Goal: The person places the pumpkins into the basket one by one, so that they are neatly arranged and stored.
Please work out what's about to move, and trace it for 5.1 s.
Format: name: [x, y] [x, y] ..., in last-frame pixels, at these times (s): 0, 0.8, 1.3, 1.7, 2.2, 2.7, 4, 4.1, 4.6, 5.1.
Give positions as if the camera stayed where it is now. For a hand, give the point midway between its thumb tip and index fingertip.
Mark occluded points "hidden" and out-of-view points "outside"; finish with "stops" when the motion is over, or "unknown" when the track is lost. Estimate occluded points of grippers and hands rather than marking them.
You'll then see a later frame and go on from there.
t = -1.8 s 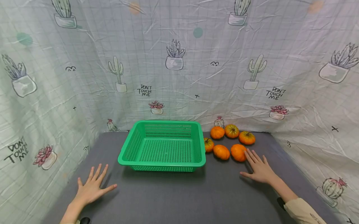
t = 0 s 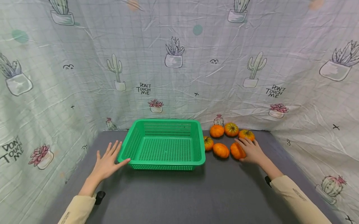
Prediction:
small orange pumpkin: [238, 151] [238, 151] [238, 151] [238, 151] [240, 151] [238, 148] [216, 141] [214, 140] [202, 136] [192, 133]
right hand: [236, 150] [232, 150] [232, 152] [233, 152] [236, 150] [235, 149] [212, 142] [211, 140] [198, 136] [188, 132]

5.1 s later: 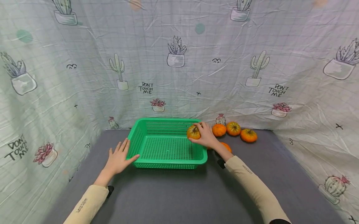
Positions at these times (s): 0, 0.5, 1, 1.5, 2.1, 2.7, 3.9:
small orange pumpkin: [194, 133] [190, 130] [189, 130] [188, 132] [187, 137] stops
right hand: [190, 131] [186, 129] [185, 130] [185, 132] [184, 135] [185, 136] [187, 136]

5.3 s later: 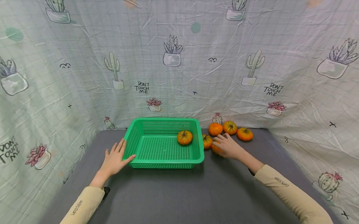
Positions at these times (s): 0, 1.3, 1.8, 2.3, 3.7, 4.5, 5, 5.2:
small orange pumpkin: [218, 149] [219, 149] [221, 149] [226, 148] [226, 148] [218, 144] [208, 142] [205, 142]
right hand: [212, 148] [217, 150] [217, 149] [222, 148] [223, 148] [216, 143] [205, 142] [201, 142]

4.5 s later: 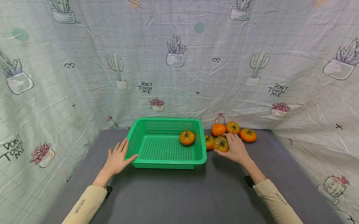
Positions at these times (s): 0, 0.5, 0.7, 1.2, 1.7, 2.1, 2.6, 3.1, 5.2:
small orange pumpkin: [221, 144] [211, 143] [208, 143] [199, 143] [192, 144] [190, 145] [189, 147] [189, 149] [188, 151]
right hand: [218, 144] [207, 143] [204, 142] [195, 144] [188, 144] [186, 145] stops

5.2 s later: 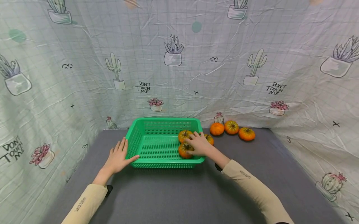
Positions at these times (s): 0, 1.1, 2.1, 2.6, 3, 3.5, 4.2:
right hand: [184, 147] [204, 140] [207, 140] [205, 140] [205, 141] [205, 143] [207, 144]

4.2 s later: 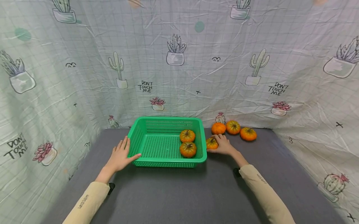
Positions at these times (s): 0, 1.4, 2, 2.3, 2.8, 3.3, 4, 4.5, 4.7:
small orange pumpkin: [212, 144] [212, 138] [196, 132] [189, 130] [178, 124] [173, 120] [171, 127] [173, 132] [173, 133]
right hand: [208, 144] [208, 138] [192, 132] [185, 129] [173, 124] [168, 118] [168, 125] [169, 131] [169, 131]

